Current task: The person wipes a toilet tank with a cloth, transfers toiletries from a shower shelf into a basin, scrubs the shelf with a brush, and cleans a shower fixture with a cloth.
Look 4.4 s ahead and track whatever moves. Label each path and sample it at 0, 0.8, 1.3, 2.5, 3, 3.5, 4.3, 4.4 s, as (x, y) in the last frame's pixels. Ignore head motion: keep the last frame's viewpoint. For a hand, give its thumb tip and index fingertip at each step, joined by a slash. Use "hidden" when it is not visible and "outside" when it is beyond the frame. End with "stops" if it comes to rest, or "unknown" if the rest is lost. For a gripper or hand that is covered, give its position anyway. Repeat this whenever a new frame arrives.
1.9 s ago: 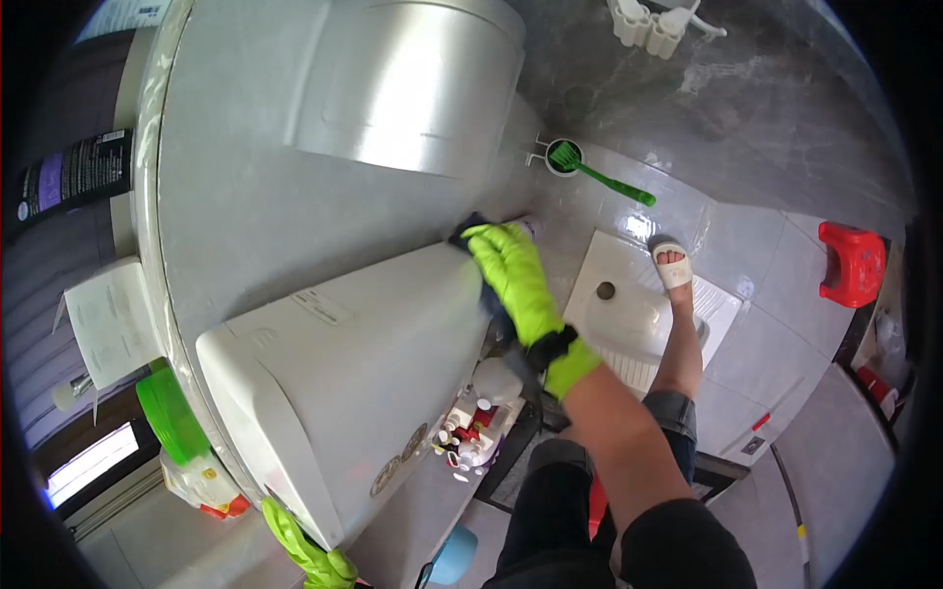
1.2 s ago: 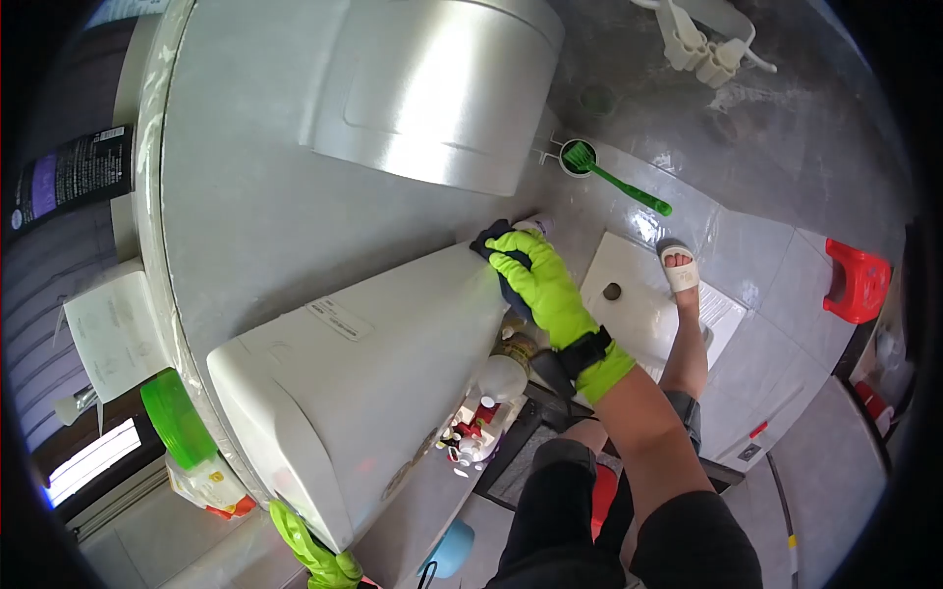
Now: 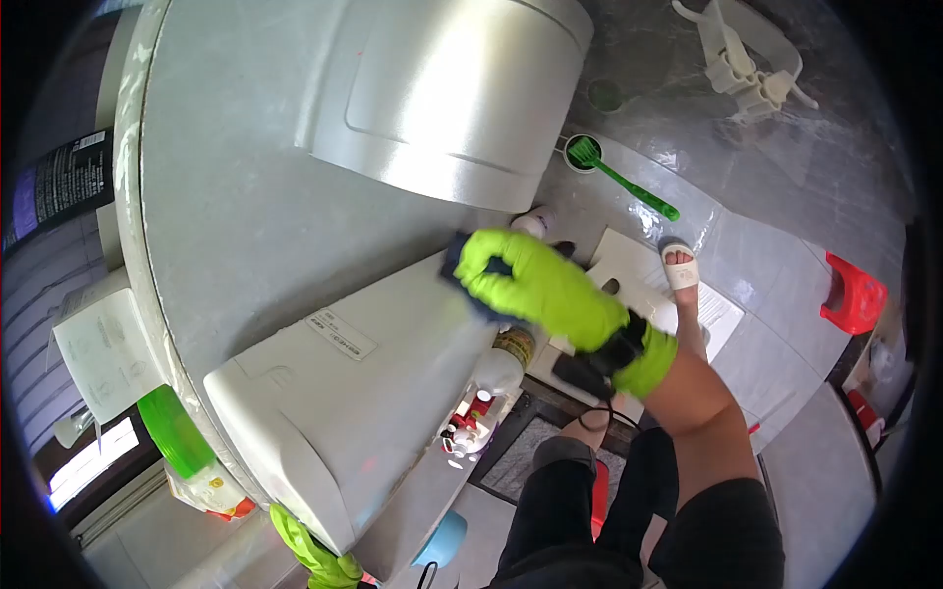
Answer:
dark navy cloth: (471, 280) (462, 413) (404, 497) (303, 520) (496, 314) (450, 383) outside outside
left hand: (340, 535)/(294, 506) (347, 555)/(289, 516) outside/(289, 566) (313, 566)/(313, 554) (478, 336)/(486, 321) (430, 389)/(437, 375) outside outside
right hand: (467, 292)/(469, 288) (477, 365)/(454, 358) (395, 499)/(405, 459) (293, 555)/(259, 520) (249, 455)/(214, 426) (275, 498)/(241, 485) outside outside

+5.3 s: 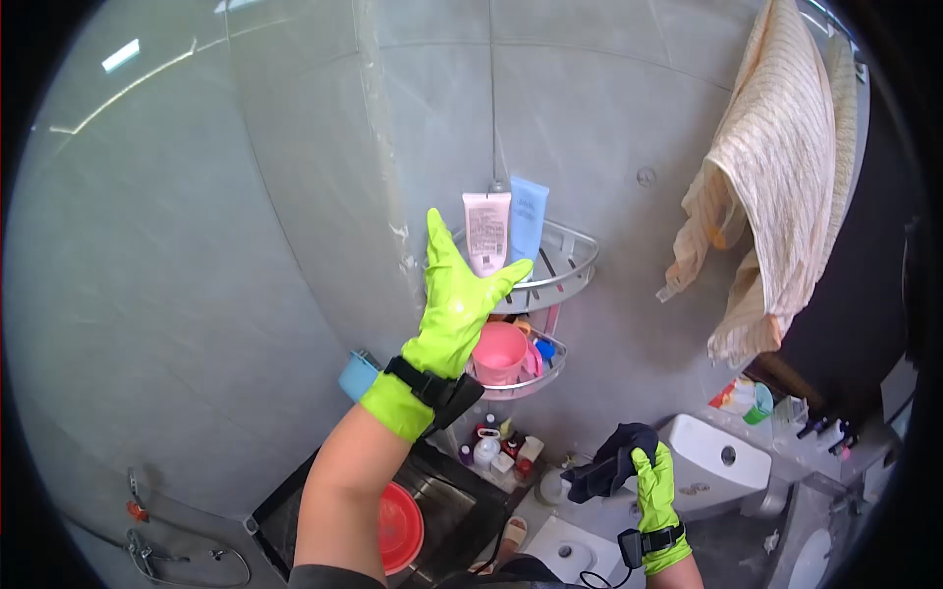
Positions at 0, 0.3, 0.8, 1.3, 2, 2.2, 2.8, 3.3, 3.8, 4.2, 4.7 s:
dark navy cloth: (616, 458) (614, 425) (642, 392) (610, 373) (554, 251) (542, 277) (543, 253) stops
pale pink tube: (486, 233) (489, 234) (508, 200) (415, 263) (436, 358) (430, 363) (432, 364) (423, 361) (470, 390) (450, 394) (446, 424)
light blue tube: (526, 224) (526, 224) (528, 187) (431, 245) (447, 342) (443, 347) (442, 348) (435, 346) (488, 369) (465, 375) (466, 414)
clear toothbrush case: hidden hidden hidden (465, 261) (465, 261) (465, 261) (474, 267) (511, 191) (466, 316) (478, 333) (486, 387)
left hand: (522, 267)/(448, 221) (512, 227)/(507, 216) (525, 175)/(518, 166) (426, 214)/(393, 182) (413, 324)/(440, 315) (409, 327)/(437, 319) (407, 326)/(434, 317) (401, 321)/(426, 304) (454, 361)/(469, 336) (428, 342)/(459, 334) (444, 389)/(469, 372)
right hand: (634, 453)/(635, 440) (641, 428)/(639, 420) (652, 394)/(648, 384) (632, 372)/(630, 355) (521, 211)/(520, 179) (477, 259)/(453, 233) (502, 275)/(478, 248) (483, 193)/(496, 180) (461, 284)/(460, 294) (468, 368)/(469, 257) (447, 352)/(445, 320)

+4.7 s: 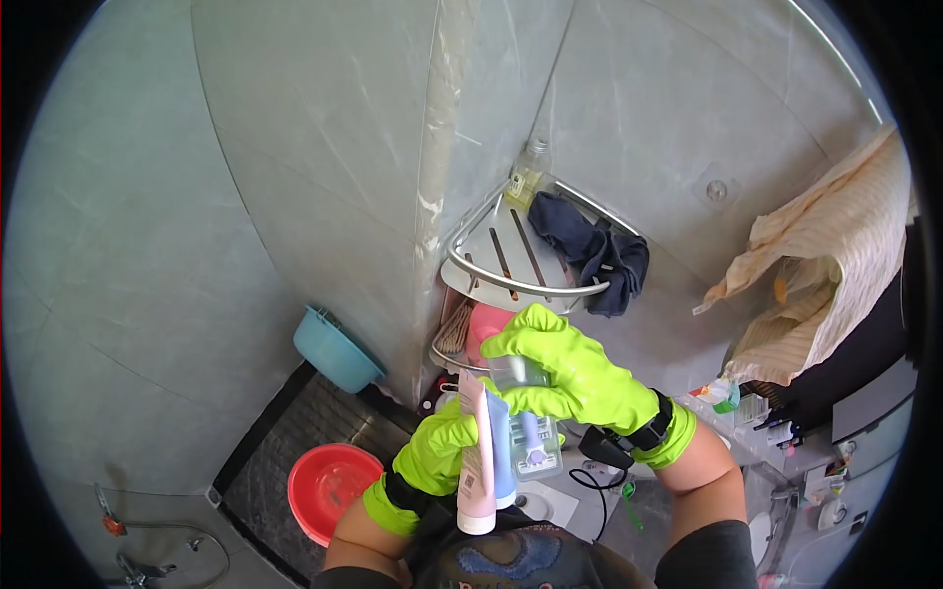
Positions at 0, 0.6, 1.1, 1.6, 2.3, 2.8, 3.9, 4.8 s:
dark navy cloth: (594, 250) (580, 245) (532, 240) (488, 285) (512, 278) stops
pale pink tube: (474, 456) (451, 435) (413, 443) (418, 449) (379, 449) (417, 452) (610, 504) (410, 536)
light blue tube: (501, 446) (475, 421) (443, 424) (453, 428) (413, 435) (431, 445) (619, 496) (419, 537)
clear toothbrush case: (528, 418) (498, 387) (458, 400) (464, 414) (413, 410) (453, 429) (626, 508) (422, 528)
small clear bottle of yellow liquid: (526, 175) (526, 175) (526, 175) (526, 175) (515, 185) (542, 168) (718, 495) (599, 545)
left hand: (481, 426)/(497, 391) (433, 378)/(497, 349) (394, 400)/(439, 372) (406, 410)/(426, 394) (361, 417)/(385, 393) (401, 417)/(428, 399) (623, 480)/(624, 482) (394, 528)/(393, 522)
right hand: (505, 402)/(495, 354) (606, 289)/(613, 258) (564, 273)/(540, 219) (483, 290)/(475, 284) (511, 235)/(496, 199) (559, 146)/(569, 130) (714, 501)/(714, 499) (617, 515)/(608, 518)

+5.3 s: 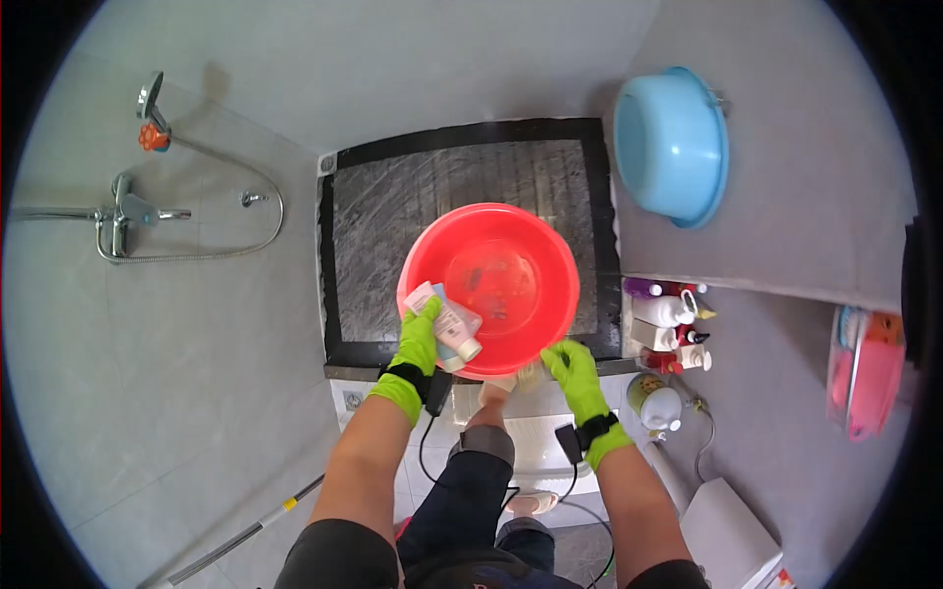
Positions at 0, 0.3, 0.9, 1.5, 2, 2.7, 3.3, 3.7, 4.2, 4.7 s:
pale pink tube: (446, 324) (475, 307) hidden hidden hidden hidden hidden hidden hidden hidden
light blue tube: (446, 346) (546, 414) hidden hidden hidden hidden hidden hidden hidden hidden
clear toothbrush case: (463, 315) (468, 290) hidden hidden hidden hidden hidden hidden hidden hidden
small clear bottle of yellow liquid: (532, 370) (496, 294) hidden hidden hidden hidden hidden hidden hidden hidden
red plastic basin: (491, 287) (491, 287) (489, 295) (522, 307) (830, 508) (781, 467) (799, 501) (785, 489) (761, 477) (752, 469)
pink plastic cup: (875, 383) (875, 383) (875, 383) (875, 383) (875, 383) (875, 383) (875, 383) (822, 383) (636, 454) (636, 454)
left hand: (435, 301)/(433, 295) (465, 296)/(458, 289) (412, 313)/(400, 290) (397, 325)/(399, 274) (688, 577)/(714, 520) (675, 481)/(689, 425) (688, 540)/(689, 495) (662, 536)/(662, 499) (648, 514)/(647, 481) (625, 514)/(627, 481)
right hand: (546, 356)/(550, 357) (530, 330)/(528, 323) (597, 392)/(602, 377) unknown

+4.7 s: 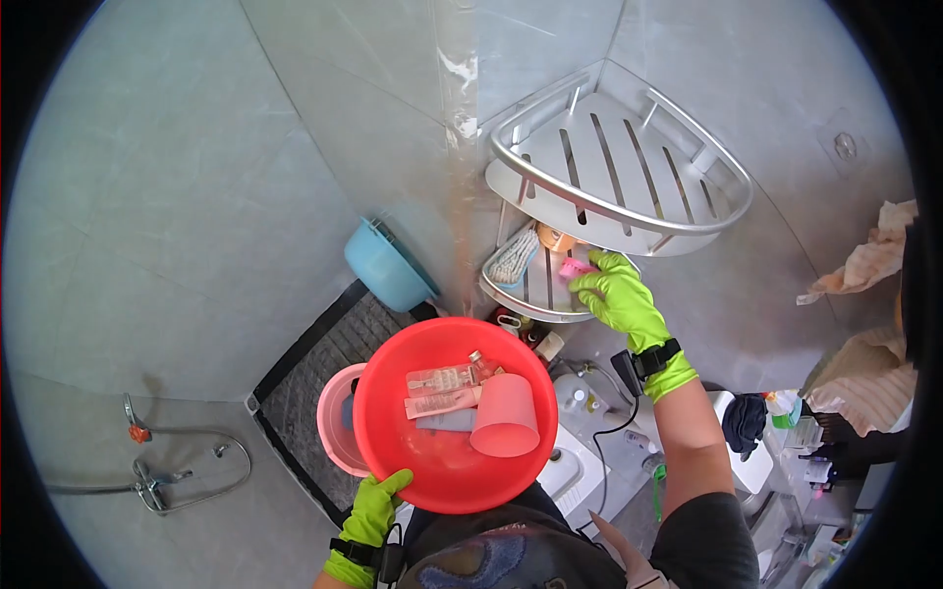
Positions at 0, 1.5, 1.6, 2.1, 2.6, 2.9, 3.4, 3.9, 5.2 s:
red plastic basin: (455, 415) (479, 419) (477, 420) (476, 417) (472, 421) (476, 419) (490, 416) (502, 425) (736, 574)
blue and white scrub brush: (513, 258) (513, 258) (513, 258) (513, 258) (541, 259) (510, 344) (775, 534) stops
pink scrub brush: (575, 271) (571, 280) (571, 280) (571, 280) (571, 280) (571, 280) (571, 280) (595, 279) hidden
left hand: (408, 474)/(407, 460) (424, 478)/(423, 462) (424, 479)/(422, 462) (427, 479)/(427, 467) (430, 485)/(427, 474) (435, 483)/(432, 472) (441, 476)/(440, 464) (445, 476)/(446, 462) (729, 583)/(733, 575)
right hand: (588, 291)/(581, 274) (590, 245)/(591, 234) (590, 247)/(593, 238) (513, 323)/(498, 298) (553, 279)/(547, 244) (527, 361)/(522, 324) (556, 338)/(549, 308) (578, 286)/(588, 259) unknown

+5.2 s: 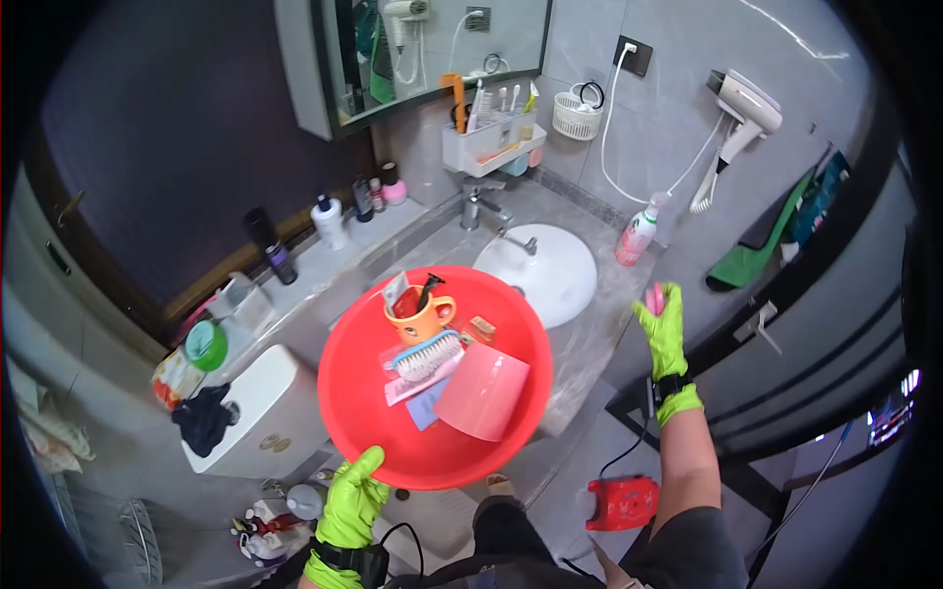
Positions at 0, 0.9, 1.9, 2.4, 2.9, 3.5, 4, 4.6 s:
red plastic basin: (435, 377) (432, 286) (419, 274) stops
pink scrub brush: (656, 300) (665, 218) (651, 250) (642, 310) (487, 482) hidden hidden hidden
pink and white spray bottle: (638, 234) (638, 234) (638, 234) (611, 316) outside hidden hidden hidden
left hand: (375, 454)/(376, 435) (387, 337)/(404, 332) (612, 332)/(579, 282) (629, 322)/(611, 300) (286, 513)/(297, 486) outside outside/(147, 578) outside
right hand: (636, 306)/(663, 275) (653, 212)/(650, 206) (652, 269)/(639, 241) (655, 284)/(640, 274) (516, 418)/(493, 420) (140, 554)/(148, 559) (128, 549)/(132, 553) (127, 540)/(124, 531)

